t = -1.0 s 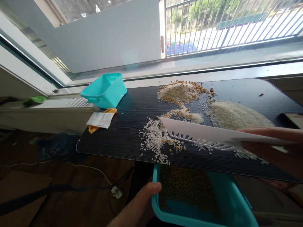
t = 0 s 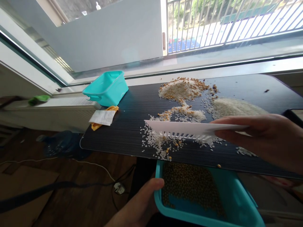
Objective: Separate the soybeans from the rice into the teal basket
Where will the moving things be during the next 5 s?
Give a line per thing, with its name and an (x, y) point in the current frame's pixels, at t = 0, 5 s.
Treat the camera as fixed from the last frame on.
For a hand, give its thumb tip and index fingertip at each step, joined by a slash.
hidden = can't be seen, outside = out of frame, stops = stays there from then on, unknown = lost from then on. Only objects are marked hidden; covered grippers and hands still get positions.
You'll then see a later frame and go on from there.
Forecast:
white slotted plastic scraper: (192, 129) (256, 128)
right hand: (222, 135)/(211, 130) (285, 136)/(284, 130)

